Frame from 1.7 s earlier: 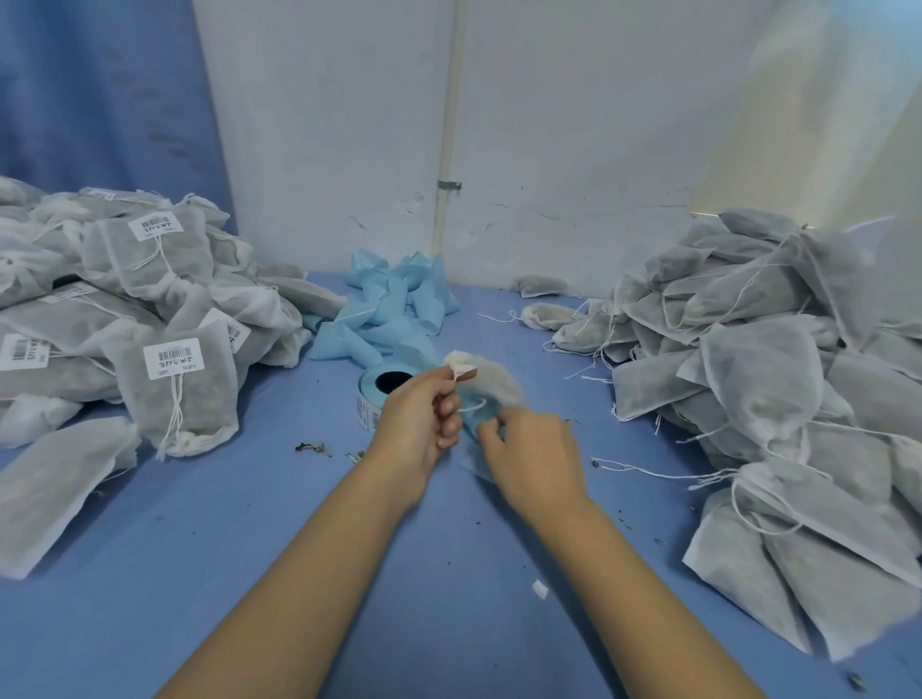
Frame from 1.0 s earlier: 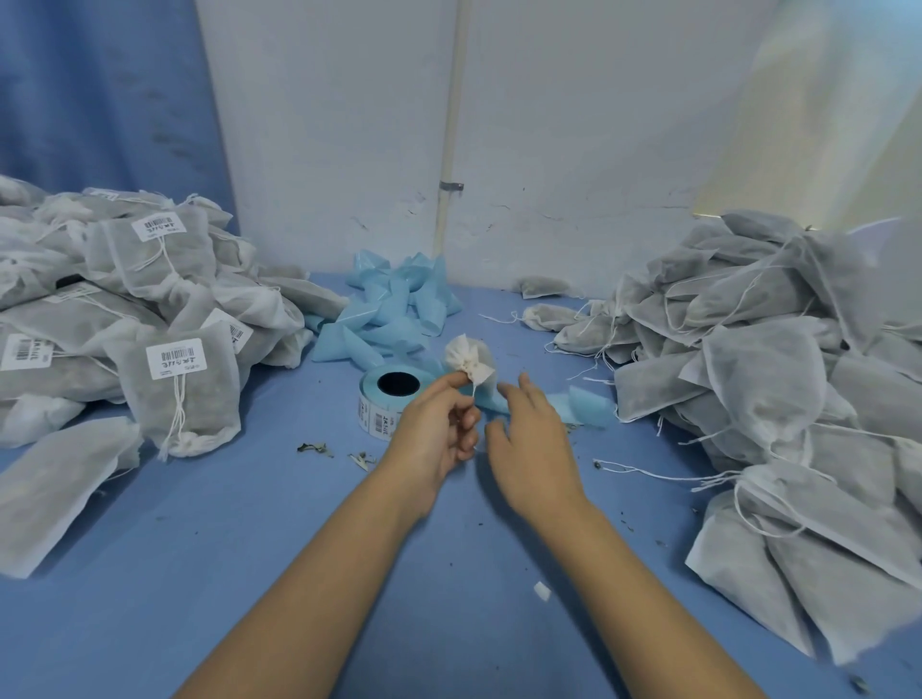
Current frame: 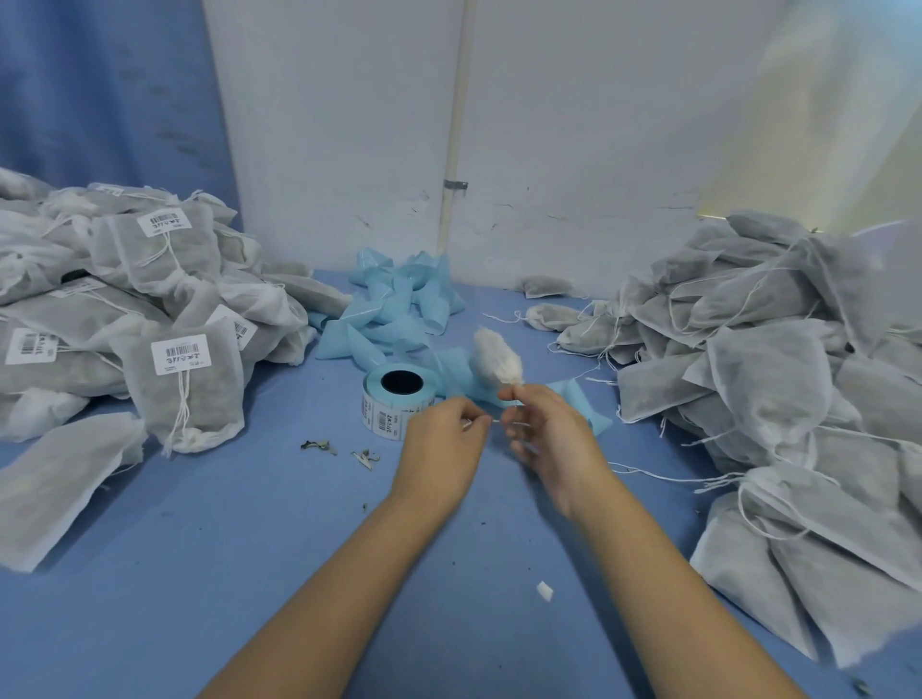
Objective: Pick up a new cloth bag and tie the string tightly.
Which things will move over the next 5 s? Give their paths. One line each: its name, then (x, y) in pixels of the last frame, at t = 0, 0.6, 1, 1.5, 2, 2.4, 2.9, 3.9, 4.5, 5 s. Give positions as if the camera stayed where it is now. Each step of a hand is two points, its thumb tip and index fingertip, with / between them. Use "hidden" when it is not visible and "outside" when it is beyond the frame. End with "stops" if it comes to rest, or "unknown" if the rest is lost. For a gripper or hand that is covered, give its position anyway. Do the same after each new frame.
white drawstring cloth bag: (497, 360) (470, 365) (482, 380) (486, 388) (483, 374) (481, 369) (479, 369) (479, 379) (463, 352) (474, 373)
left hand: (477, 411)/(481, 418) (486, 391)/(498, 381) (498, 398)/(506, 410) (463, 375)/(470, 386) (477, 382)/(484, 388) (483, 389)/(492, 398) (481, 391)/(491, 399) (446, 389)/(458, 365) (409, 329)/(415, 305) (436, 338)/(426, 305)
right hand: (512, 390)/(501, 395) (510, 404)/(496, 365) (523, 388)/(513, 368) (484, 397)/(477, 393) (483, 403)/(489, 409) (499, 393)/(495, 396) (518, 383)/(512, 385) (536, 388)/(534, 389) (478, 377)/(492, 383) (485, 379)/(503, 389)

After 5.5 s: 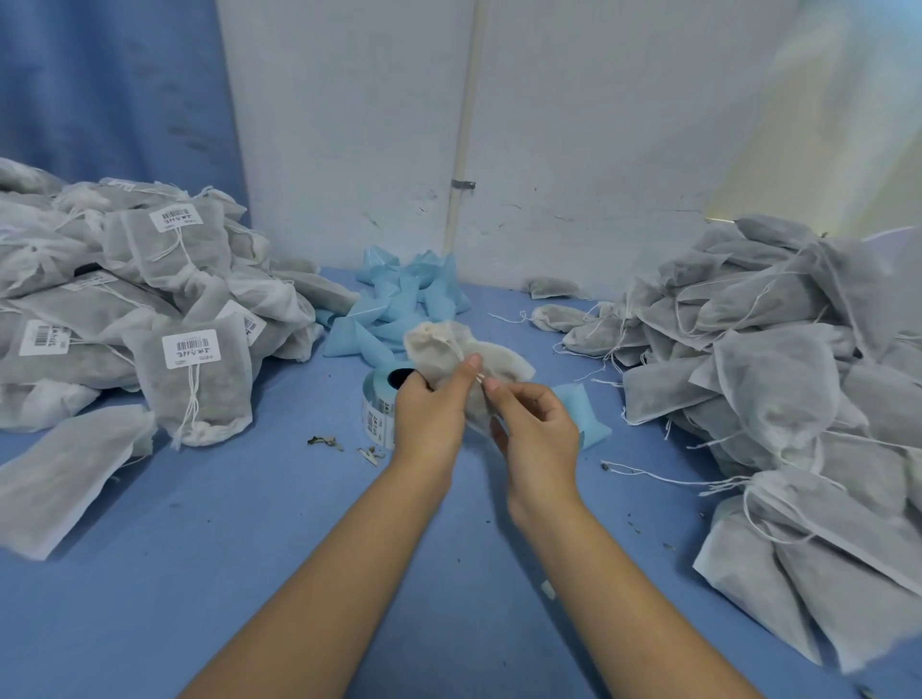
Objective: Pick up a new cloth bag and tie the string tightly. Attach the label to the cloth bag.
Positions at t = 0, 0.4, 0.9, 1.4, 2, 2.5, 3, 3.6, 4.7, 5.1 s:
white drawstring cloth bag: (467, 369) (445, 353) (466, 381) (453, 443) (450, 453) (453, 454) (448, 442) (426, 358) (464, 377) (487, 359)
white barcode label: hidden hidden hidden hidden hidden hidden (512, 394) (500, 378) (464, 411) (481, 383)
blue roll of barcode labels: (389, 402) (394, 399) (399, 396) (403, 393) (412, 394) (412, 394) (408, 391) hidden hidden hidden
left hand: (480, 356)/(459, 365) (448, 342)/(444, 330) (458, 385)/(466, 368) (438, 417)/(453, 417) (433, 433)/(472, 422) (437, 431)/(477, 421) (433, 415)/(465, 397) (429, 353)/(396, 333) (467, 352)/(466, 366) (479, 376)/(485, 383)
right hand: (484, 380)/(499, 393) (482, 415)/(483, 385) (470, 422)/(469, 400) (498, 405)/(499, 405) (472, 422)/(465, 397) (493, 411)/(486, 407) (531, 403)/(527, 396) (498, 384)/(502, 386) (461, 402)/(473, 382) (492, 377)/(494, 369)

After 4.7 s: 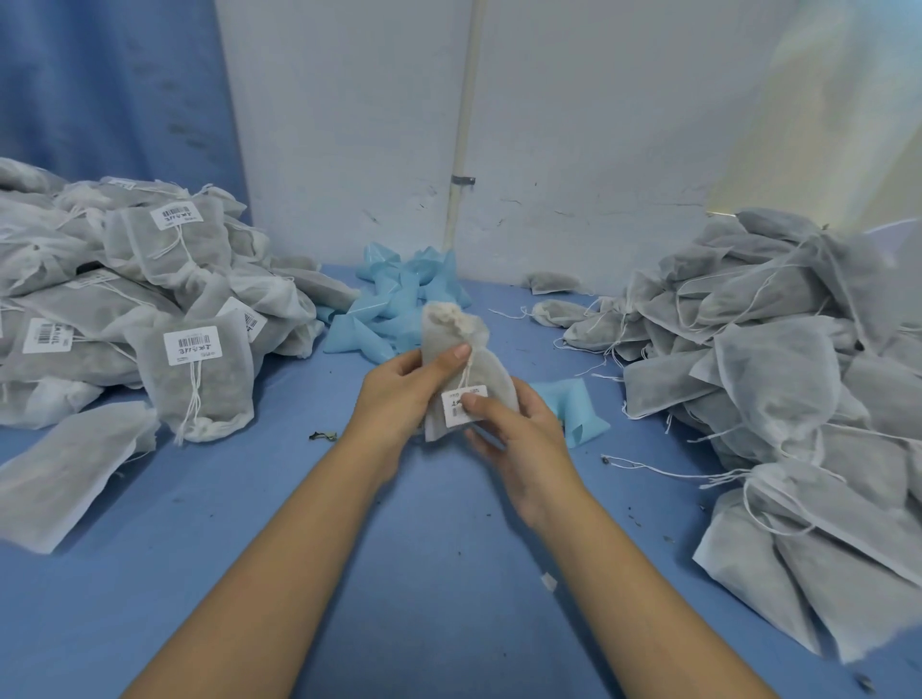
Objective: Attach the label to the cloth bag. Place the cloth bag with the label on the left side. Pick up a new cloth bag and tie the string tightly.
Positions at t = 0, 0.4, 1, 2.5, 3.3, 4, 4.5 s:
white drawstring cloth bag: (464, 372) (486, 353) (223, 165) hidden hidden hidden hidden
white drawstring cloth bag: (666, 383) (666, 383) (666, 383) (525, 343) (543, 334) (511, 361) (512, 365)
white barcode label: (464, 405) (480, 378) hidden hidden hidden hidden hidden
white drawstring cloth bag: (778, 380) (778, 380) (778, 380) (658, 393) (616, 416) stops
left hand: (467, 347)/(466, 361) (479, 370)/(485, 378) (376, 289)/(348, 277) (508, 342)/(515, 366) (485, 373)/(499, 370) (498, 388)/(508, 372) (512, 419)/(533, 394)
right hand: (461, 397)/(472, 376) (492, 371)/(494, 364) (463, 404)/(469, 388) (543, 370)/(520, 350) (528, 357)/(520, 378) (509, 379)/(496, 384) (514, 389)/(512, 386)

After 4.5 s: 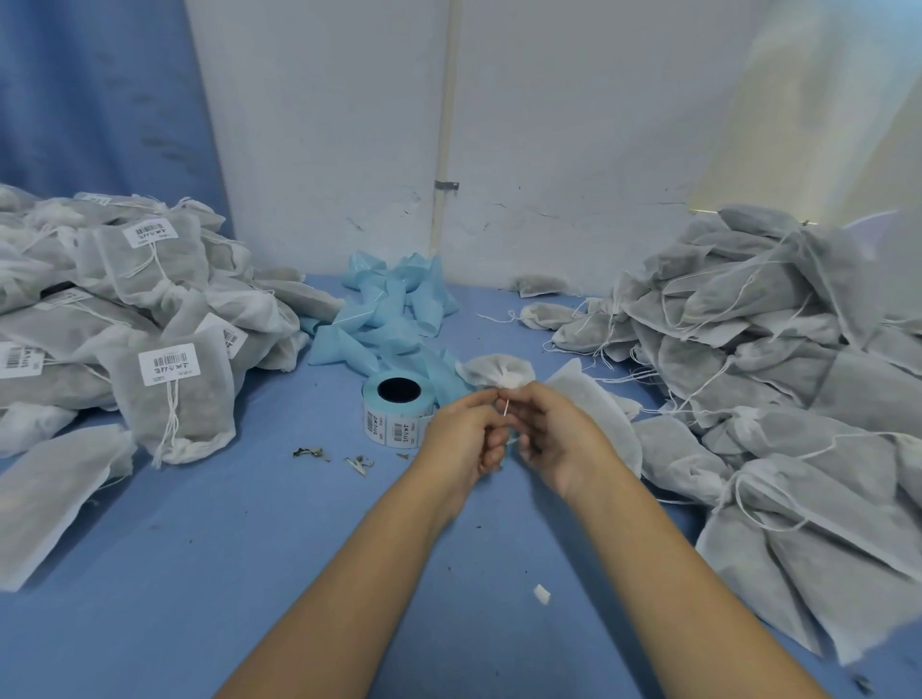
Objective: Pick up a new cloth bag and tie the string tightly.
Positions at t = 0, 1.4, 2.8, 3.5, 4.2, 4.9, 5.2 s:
white drawstring cloth bag: (497, 373) (481, 346) (485, 398) (494, 398) (487, 396) (479, 354) (478, 353)
left hand: (500, 427)/(520, 402) (487, 376)/(499, 380) (482, 371)/(485, 387) (488, 380)/(496, 387) (486, 383)/(496, 385) (446, 347)/(453, 337) (416, 346)/(436, 301)
right hand: (501, 397)/(499, 393) (514, 395)/(497, 357) (487, 395)/(487, 397) (515, 369)/(518, 375) (534, 358)/(537, 364) (516, 368)/(536, 368) (496, 368)/(514, 370)

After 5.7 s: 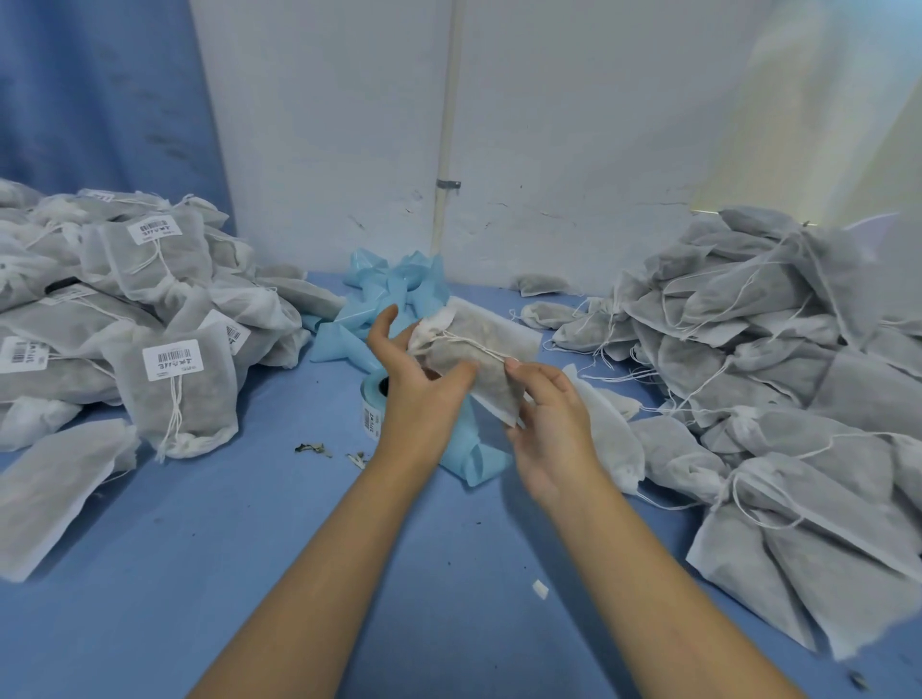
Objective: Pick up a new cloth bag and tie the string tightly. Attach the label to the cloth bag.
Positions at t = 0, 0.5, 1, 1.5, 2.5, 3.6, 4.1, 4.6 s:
white drawstring cloth bag: (478, 356) (433, 350) (411, 395) (425, 445) (440, 443) (420, 406) (406, 368) (420, 341)
white barcode label: hidden hidden hidden hidden hidden (504, 372) (486, 374) (459, 370)
blue roll of barcode labels: (380, 405) (387, 401) (393, 397) (399, 393) (417, 393) hidden (428, 420) (428, 420)
left hand: (472, 354)/(407, 303) (431, 337)/(419, 319) (386, 385)/(378, 378) (410, 426)/(415, 434) (424, 441)/(430, 428) (399, 401)/(395, 389) (405, 362)/(395, 327) (441, 341)/(417, 305)
right hand: (499, 369)/(518, 369) (468, 407)/(458, 422) (470, 433)/(461, 388) (471, 435)/(443, 373) (468, 422)/(465, 408) (515, 390)/(511, 376) (488, 380)/(489, 379) (456, 377)/(451, 376)

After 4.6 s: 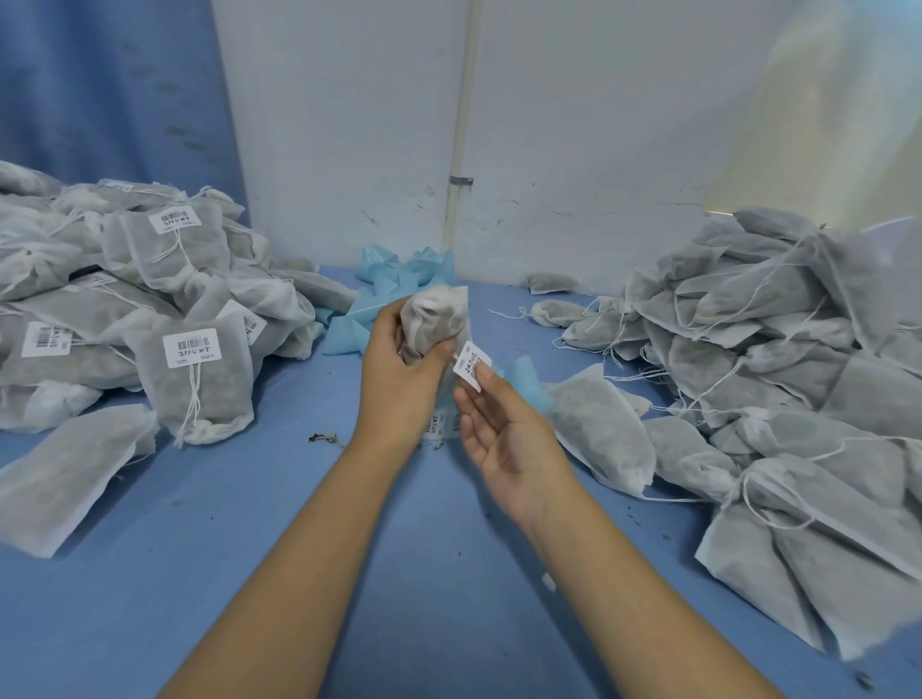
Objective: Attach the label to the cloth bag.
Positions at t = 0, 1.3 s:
white drawstring cloth bag: (435, 334) (481, 353)
left hand: (455, 335)/(433, 299) (475, 363)/(485, 374)
right hand: (469, 371)/(464, 370) (487, 366)/(485, 356)

